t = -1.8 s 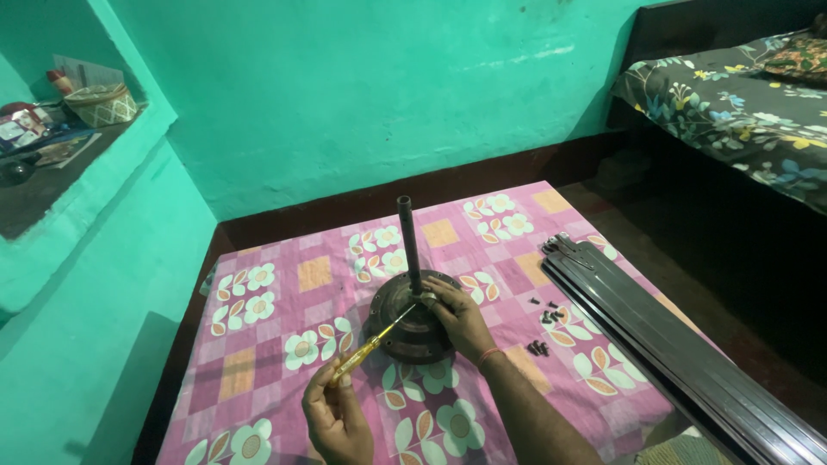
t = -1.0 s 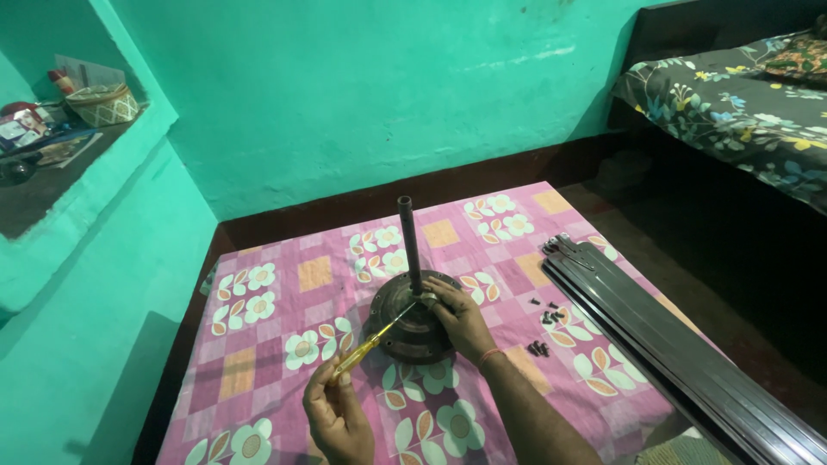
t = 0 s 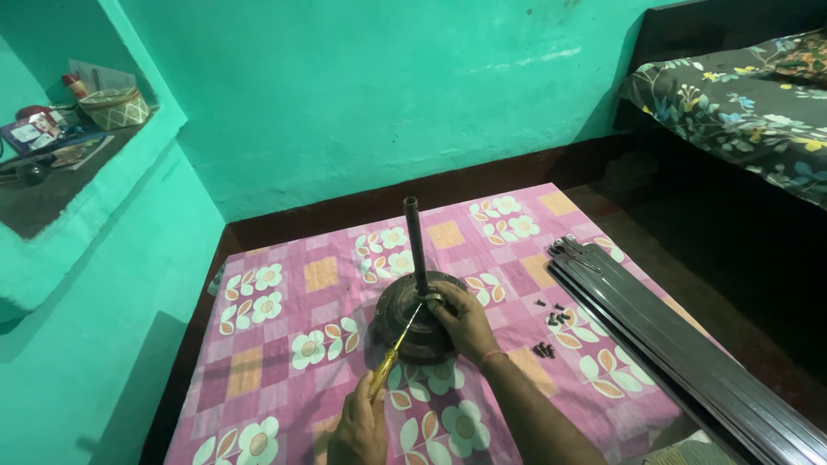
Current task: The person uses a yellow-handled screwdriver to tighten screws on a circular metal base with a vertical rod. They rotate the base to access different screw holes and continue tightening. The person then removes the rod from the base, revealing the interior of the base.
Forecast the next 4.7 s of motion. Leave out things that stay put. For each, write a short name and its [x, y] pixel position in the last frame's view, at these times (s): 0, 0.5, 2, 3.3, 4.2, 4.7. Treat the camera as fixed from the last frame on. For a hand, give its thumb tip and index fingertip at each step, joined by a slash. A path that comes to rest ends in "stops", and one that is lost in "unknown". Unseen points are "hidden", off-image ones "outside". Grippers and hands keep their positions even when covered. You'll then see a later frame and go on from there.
left hand: [382, 394]/[367, 374] [371, 389]/[360, 373] [388, 394]/[368, 381] [391, 390]/[378, 384] [402, 398]/[370, 380] [399, 395]/[384, 388]

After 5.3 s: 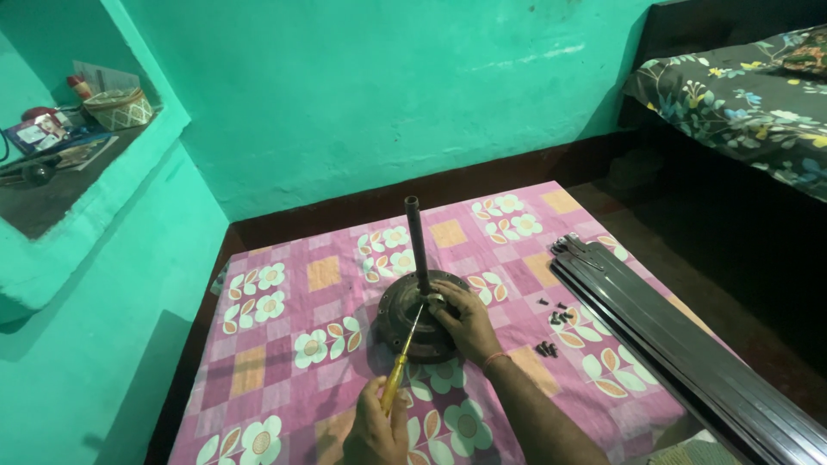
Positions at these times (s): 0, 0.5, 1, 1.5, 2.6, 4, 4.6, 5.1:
left hand: [402, 393]/[381, 381] [399, 395]/[384, 389] [399, 393]/[385, 390] [394, 394]/[380, 385] [395, 392]/[383, 392] [397, 397]/[386, 388] [398, 394]/[382, 382] [398, 384]/[390, 364]

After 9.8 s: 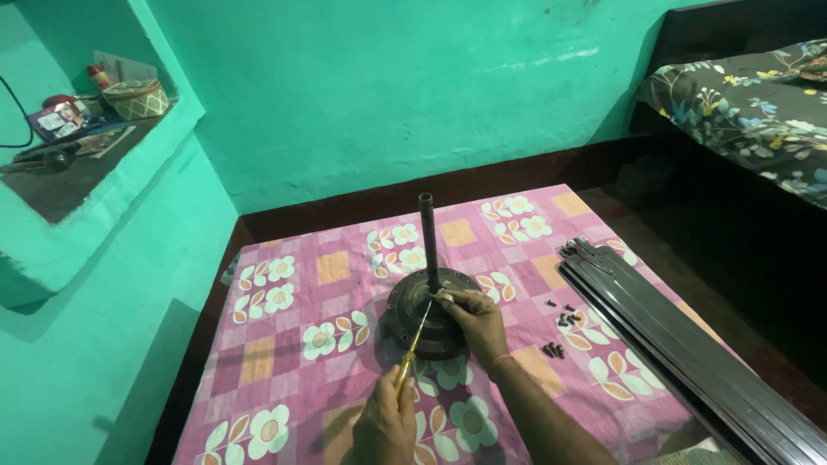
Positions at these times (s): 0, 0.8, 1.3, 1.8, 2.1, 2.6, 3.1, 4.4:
yellow-handled screwdriver: [410, 354] [455, 375] [512, 340] [510, 335] [470, 336] [357, 331] [420, 273] [422, 271]
small off-white connector piece: [443, 296] [491, 320] [548, 305] stops
left hand: [408, 383]/[396, 368] [450, 404]/[438, 389] [512, 352]/[502, 345] [509, 347]/[497, 341] [465, 350]/[458, 341] [351, 347]/[344, 332] [417, 288]/[419, 271] [421, 288]/[420, 283]
right hand: [445, 302]/[440, 295] [500, 332]/[501, 321] [549, 315]/[552, 313] [547, 315]/[558, 311] [543, 314]/[556, 310] [460, 294]/[461, 284] [441, 288]/[441, 282] [446, 278]/[442, 285]

